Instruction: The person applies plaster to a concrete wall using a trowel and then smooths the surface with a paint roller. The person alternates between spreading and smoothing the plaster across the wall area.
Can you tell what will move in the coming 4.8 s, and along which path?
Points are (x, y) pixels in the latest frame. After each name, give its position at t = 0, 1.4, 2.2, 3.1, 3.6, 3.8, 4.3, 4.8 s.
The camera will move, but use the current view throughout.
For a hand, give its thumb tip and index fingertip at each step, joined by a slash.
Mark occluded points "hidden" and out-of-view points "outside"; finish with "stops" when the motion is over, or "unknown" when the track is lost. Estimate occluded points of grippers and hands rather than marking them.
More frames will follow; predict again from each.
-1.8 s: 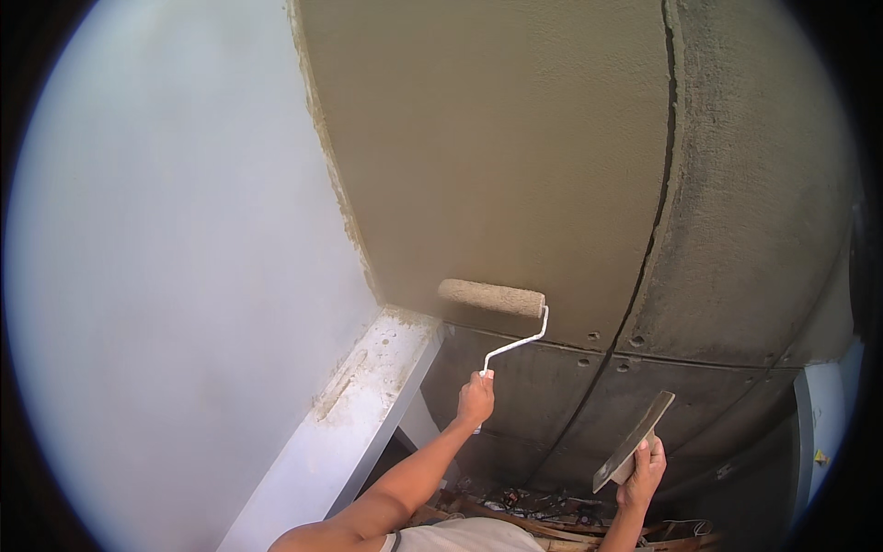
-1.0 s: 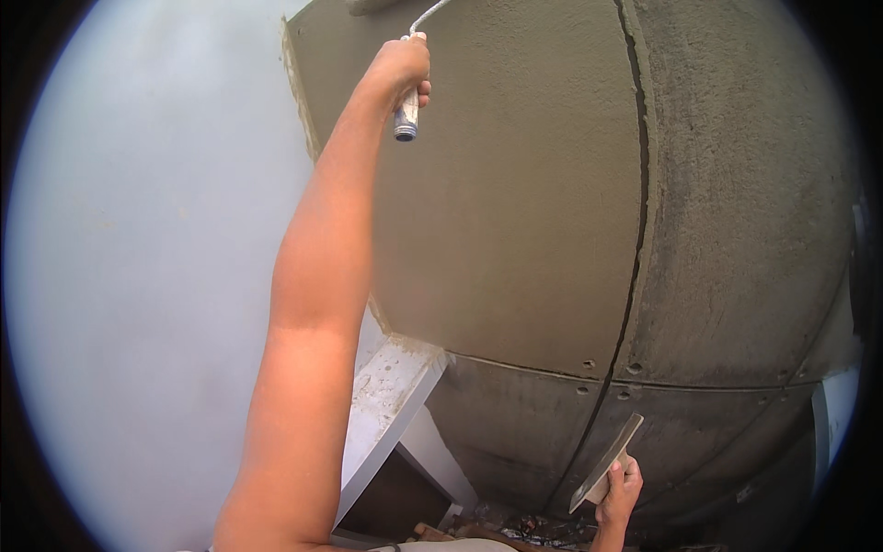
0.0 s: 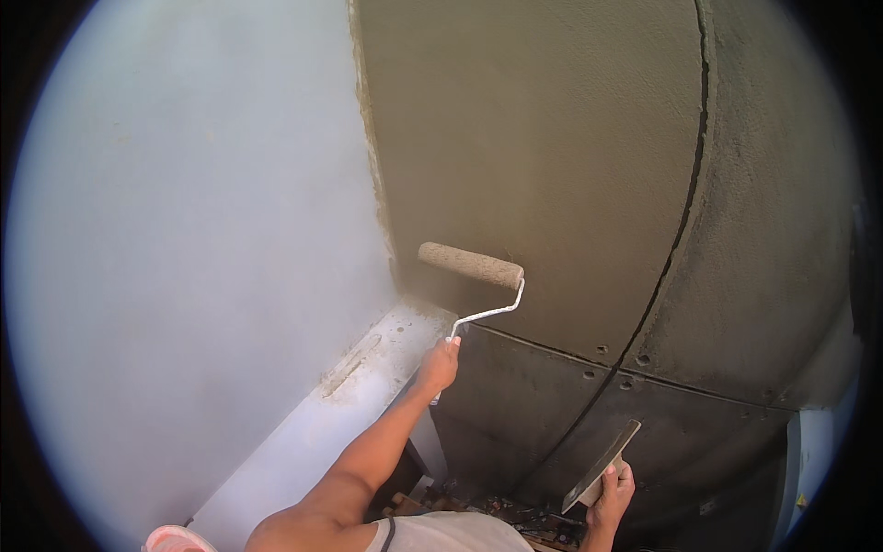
paint roller with white handle: (472, 264) (460, 264) (428, 296) outside (422, 236) (425, 285) (494, 335) (510, 328)
long steel plastering trowel: (602, 466) (595, 456) (576, 452) (567, 459) (578, 459) (579, 467) (592, 474) (619, 478)
left hand: (458, 339)/(447, 349) (455, 342)/(446, 355) (416, 360)/(404, 369) (403, 46)/(398, 81) (419, 316)/(411, 336) (418, 356)/(409, 369) (484, 408)/(470, 418) (510, 395)/(498, 405)
right hand: (611, 465)/(608, 460) (605, 452)/(601, 448) (584, 447)/(579, 443) (576, 453)/(572, 450) (589, 454)/(585, 451) (588, 463)/(585, 460) (601, 472)/(598, 467) (628, 473)/(624, 470)

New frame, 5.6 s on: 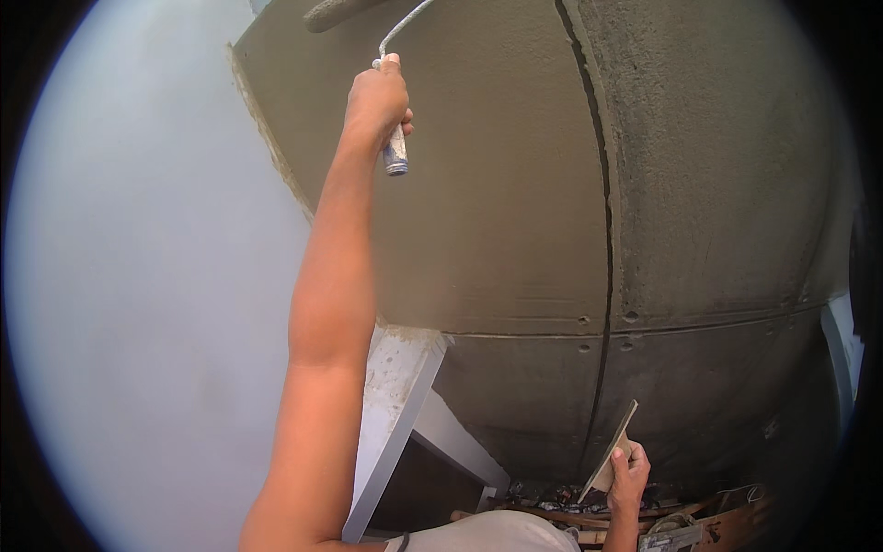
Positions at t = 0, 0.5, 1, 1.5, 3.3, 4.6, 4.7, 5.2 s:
paint roller with white handle: (345, 7) outside (465, 20) (543, 266) (616, 432) (454, 318) (487, 314) (624, 304)
long steel plastering trowel: (608, 451) (630, 445) (655, 439) (674, 457) hidden hidden hidden hidden
left hand: (394, 54)/(402, 85) outside (526, 97)/(533, 136) (567, 350)/(557, 362) (603, 489)/(600, 500) (416, 437)/(423, 432) (415, 433)/(421, 428) (398, 429)/(405, 428)
right hand: (618, 447)/(617, 444) (646, 442)/(644, 438) (671, 437)/(667, 433) (688, 452)/(683, 448) unknown

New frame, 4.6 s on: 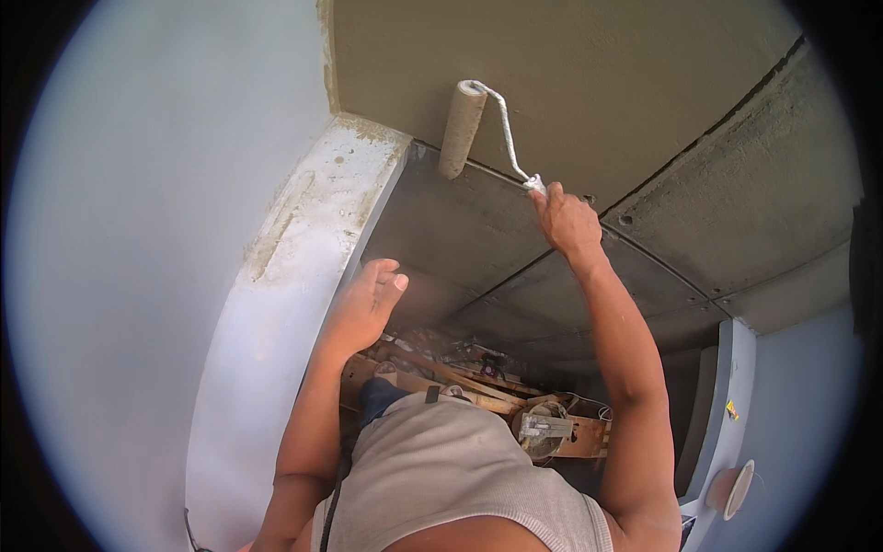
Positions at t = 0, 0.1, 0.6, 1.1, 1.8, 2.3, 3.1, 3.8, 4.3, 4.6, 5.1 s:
paint roller with white handle: (461, 130) (500, 143) (623, 207) (599, 205) (582, 159) (546, 123) (499, 116) (445, 132) (445, 134) (448, 138) (439, 144)
small float with wooden handle: hidden hidden hidden hidden outside outside (661, 401) (567, 198) (564, 197) (554, 195) (571, 165)
left hand: (398, 279)/(390, 269) (396, 273)/(387, 263) (362, 261)/(358, 259) (363, 277)/(360, 269) (541, 312)/(535, 309) (495, 286)/(494, 280) (480, 263)/(476, 257) (455, 280)/(448, 270) (460, 278)/(452, 270) stops
right hand: (537, 195)/(558, 202) (569, 214)/(588, 221) (662, 287)/(671, 300) (637, 292)/(646, 304) (642, 477)/(634, 483) outside (650, 424)/(653, 412) (543, 208)/(562, 200) (543, 207)/(558, 201) (538, 206)/(552, 197) (551, 181)/(565, 173)

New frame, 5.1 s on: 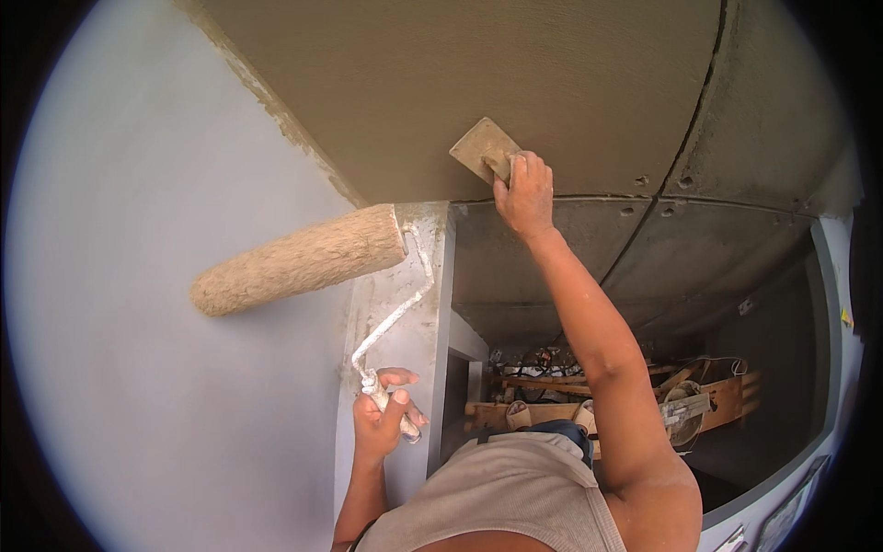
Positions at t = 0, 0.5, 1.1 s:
paint roller with white handle: (299, 259) (342, 233) (491, 186)
small float with wooden handle: (490, 153) (575, 295) hidden
left hand: (401, 389)/(406, 381) (415, 383)/(416, 378) (491, 390)/(491, 378)
right hand: (499, 181)/(506, 160) (574, 294)/(585, 281) unknown

